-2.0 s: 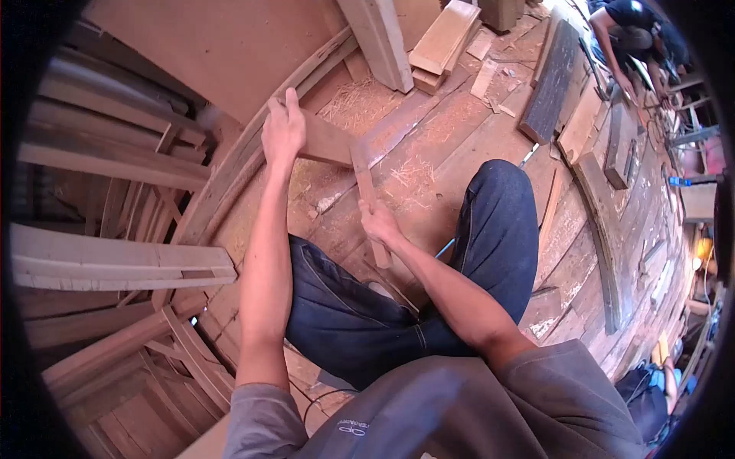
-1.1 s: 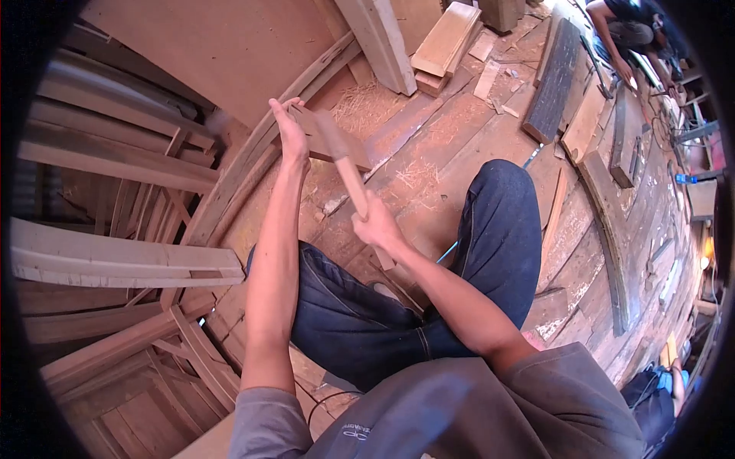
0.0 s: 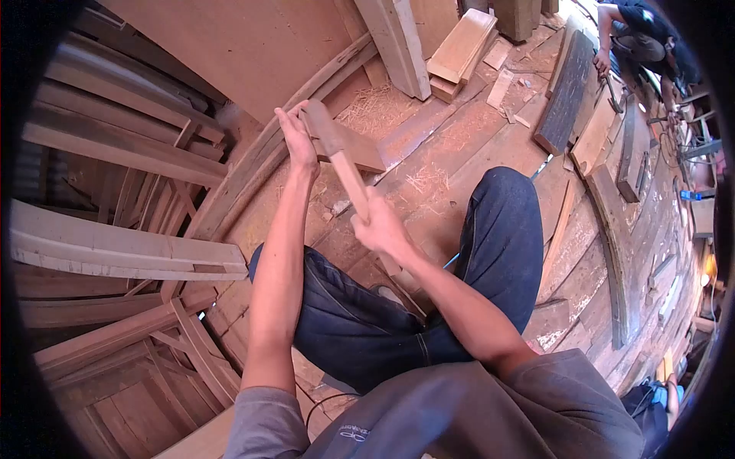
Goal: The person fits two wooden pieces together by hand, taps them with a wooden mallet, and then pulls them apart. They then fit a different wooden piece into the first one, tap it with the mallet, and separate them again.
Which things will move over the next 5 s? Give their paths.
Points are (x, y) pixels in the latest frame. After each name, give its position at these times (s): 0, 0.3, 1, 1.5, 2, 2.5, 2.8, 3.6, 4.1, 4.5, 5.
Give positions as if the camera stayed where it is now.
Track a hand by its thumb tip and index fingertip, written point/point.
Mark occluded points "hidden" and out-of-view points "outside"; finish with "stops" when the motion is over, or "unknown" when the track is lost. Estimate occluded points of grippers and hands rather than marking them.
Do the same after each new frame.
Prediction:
wooden sanding stick: (351, 184) (355, 181) (364, 179) (370, 192) (365, 184) (372, 193) (384, 197) (361, 186) (380, 196) (379, 203) (366, 192)
short wooden plank: (342, 142) (345, 142) (346, 142) (340, 138) (345, 140) (348, 139) (354, 137) (358, 138) (341, 129) (343, 134) (346, 142)
left hand: (274, 110)/(312, 102) (274, 106)/(310, 98) (289, 102)/(318, 98) (310, 93)/(316, 92) (314, 113)/(319, 95) (317, 113)/(322, 90) (329, 110)/(334, 85) (325, 99)/(323, 83) (324, 95)/(322, 79) (320, 98)/(320, 85) (299, 109)/(301, 103)
right hand: (360, 212)/(370, 196) (360, 209)/(371, 195) (368, 211)/(373, 199) (367, 211)/(376, 200) (366, 210)/(374, 197) (368, 210)/(377, 199) (376, 212)/(383, 206) (366, 213)/(374, 201) (376, 214)/(382, 209) (370, 220)/(375, 215) (364, 223)/(375, 213)

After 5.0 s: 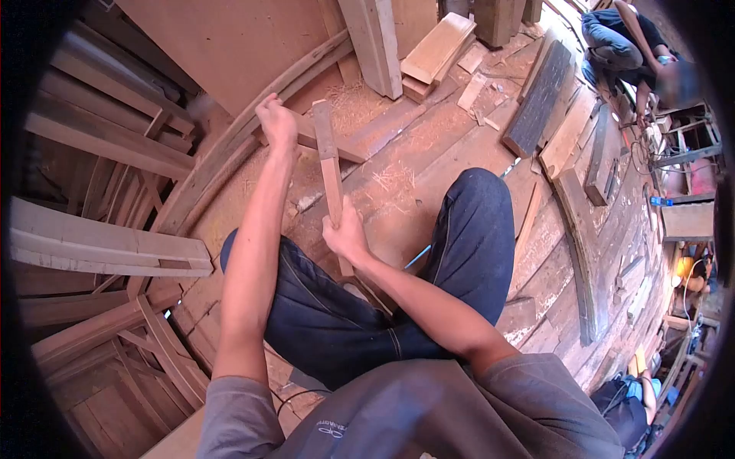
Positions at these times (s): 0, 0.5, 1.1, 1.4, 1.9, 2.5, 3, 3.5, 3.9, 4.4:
wooden sanding stick: (333, 187) (357, 192) (331, 183) (319, 183) (350, 185) (323, 181) (331, 174) (352, 175) (355, 184) (364, 189)
left hand: (271, 102)/(273, 95) (255, 118)/(259, 120) (244, 133)/(249, 134) (244, 130)/(248, 130) (244, 130)/(249, 129) (248, 122)/(253, 122) (247, 129)/(256, 128) (247, 125)/(256, 121) (247, 123)/(258, 123) (257, 118)/(267, 115)
right hand: (331, 218)/(341, 208) (344, 211)/(357, 203) (336, 212)/(348, 197) (330, 214)/(341, 196) (343, 204)/(355, 194) (327, 193)/(342, 197) (328, 191)/(342, 192) (343, 186)/(352, 191) (347, 190)/(359, 198) (356, 186)/(361, 200)

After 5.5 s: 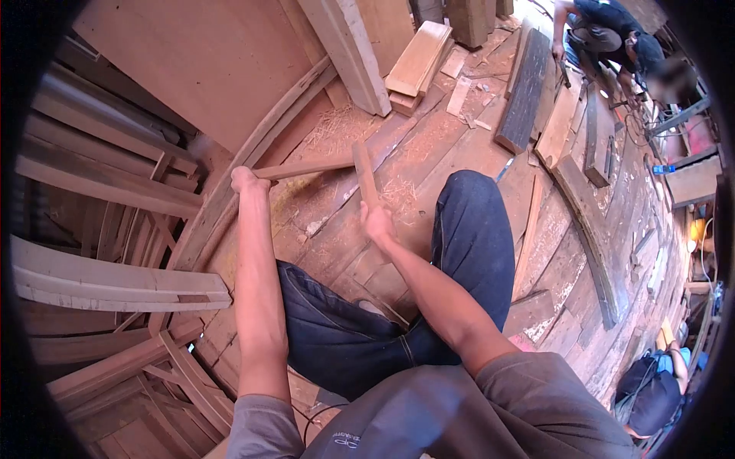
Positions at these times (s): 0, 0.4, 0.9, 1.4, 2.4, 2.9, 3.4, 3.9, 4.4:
wooden sanding stick: (370, 196) (382, 204) (327, 237) (349, 228) (365, 197) (350, 206) (351, 203) (330, 198) (324, 199)
short wooden plank: (301, 168) (310, 167) (308, 166) (299, 172) (288, 170) (288, 162) (300, 163) (284, 167) (278, 176)
left hand: (240, 168)/(243, 169) (244, 162)/(247, 162) (261, 141)/(264, 148) (270, 155)/(257, 160) (241, 153)/(240, 150) (231, 138)/(218, 125) (279, 120)/(275, 125) (243, 142)/(247, 145) (230, 161)/(240, 164)
right hand: (358, 201)/(370, 212) (363, 208)/(371, 223) (324, 248)/(337, 245) (355, 245)/(348, 228) (361, 210)/(370, 207) (341, 211)/(357, 208) (340, 204)/(355, 196) (329, 205)/(339, 179) (321, 209)/(327, 182)

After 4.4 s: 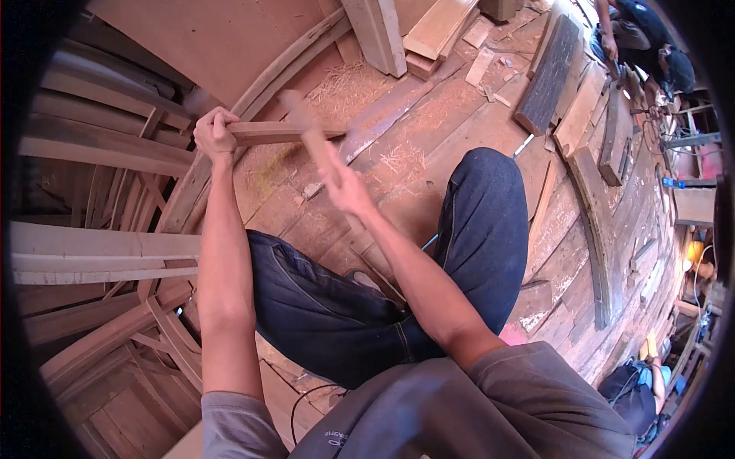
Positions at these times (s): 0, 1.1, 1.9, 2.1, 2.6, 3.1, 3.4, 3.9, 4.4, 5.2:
wooden sanding stick: (326, 161) (311, 158) (346, 159) (345, 176) (336, 172) (354, 170) stops
short wooden plank: (276, 132) (271, 127) (278, 125) (272, 126) (273, 124) (300, 118) (314, 116) (313, 111) (304, 109) (313, 113)
left hand: (222, 114)/(234, 118) (220, 107)/(231, 111) (232, 99)/(240, 102) (222, 103)/(230, 107) (219, 106)/(220, 105) (261, 72)/(258, 69) (281, 60)/(277, 58) (276, 48)/(265, 53) (280, 62)/(233, 65) (285, 60)/(234, 66)
right hand: (322, 171)/(331, 142) (310, 168)/(317, 138) (340, 163)/(354, 142) (336, 180)/(351, 158) (334, 173)/(331, 176) (348, 173)/(365, 152) (350, 180)/(368, 160) (346, 177)/(370, 154) (343, 181)/(368, 154) (344, 190)/(366, 154)

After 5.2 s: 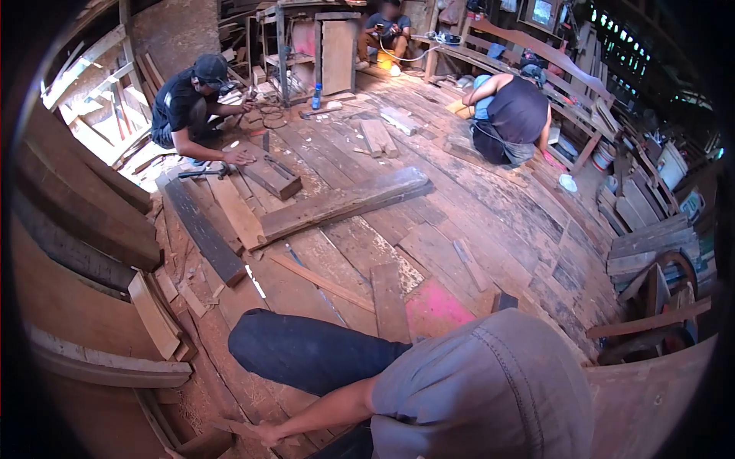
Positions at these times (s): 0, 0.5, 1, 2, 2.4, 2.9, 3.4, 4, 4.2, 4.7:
wooden sanding stick: (253, 431) (257, 429) (249, 426) (243, 408) (247, 406) (258, 416) (254, 410) (246, 396) (244, 397) (247, 406)
short wooden plank: (204, 444) (206, 444) (202, 429) (194, 399) (204, 399) (214, 416) (208, 406) (202, 393) (200, 395) (204, 403)
left hand: (164, 445)/outside (163, 439)/outside (163, 427)/(153, 443) (166, 380)/(151, 394) (176, 380)/(153, 398) (180, 392)/(154, 413) (176, 386)/(151, 404) (166, 377)/(155, 391) (166, 389)/(159, 406) (169, 412)/(163, 424)
right hand: (266, 442)/(241, 419) (264, 431)/(241, 407) (254, 421)/(233, 394) (247, 415)/(238, 391) (269, 404)/(258, 378) (315, 410)/(302, 384) (301, 401)/(290, 373) (253, 404)/(241, 374) (249, 411)/(237, 380) (250, 416)/(230, 389)

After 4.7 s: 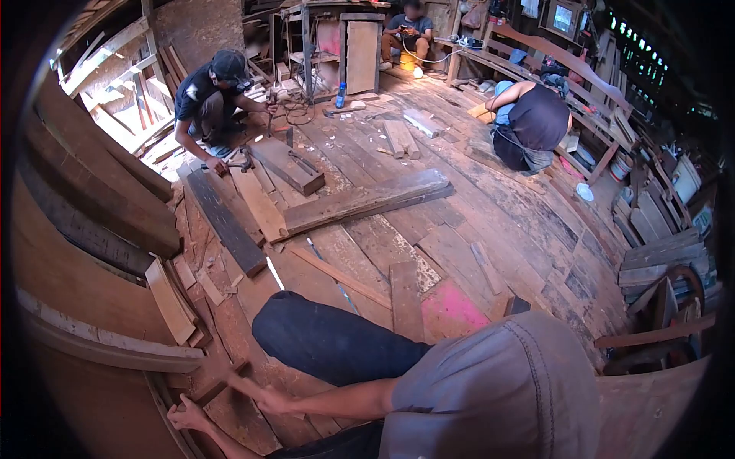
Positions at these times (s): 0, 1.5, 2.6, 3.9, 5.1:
wooden sanding stick: (260, 394) (238, 398) (226, 408) (226, 394) (249, 392)
left hand: (179, 396)/(172, 407) (183, 411)/(185, 431) (184, 408)/(184, 425) (181, 401)/(178, 417) (185, 404)/(180, 417)
right hand: (261, 403)/(244, 376) (259, 411)/(252, 397) (252, 416)/(242, 402) (252, 409)/(246, 393) (257, 404)/(255, 392)

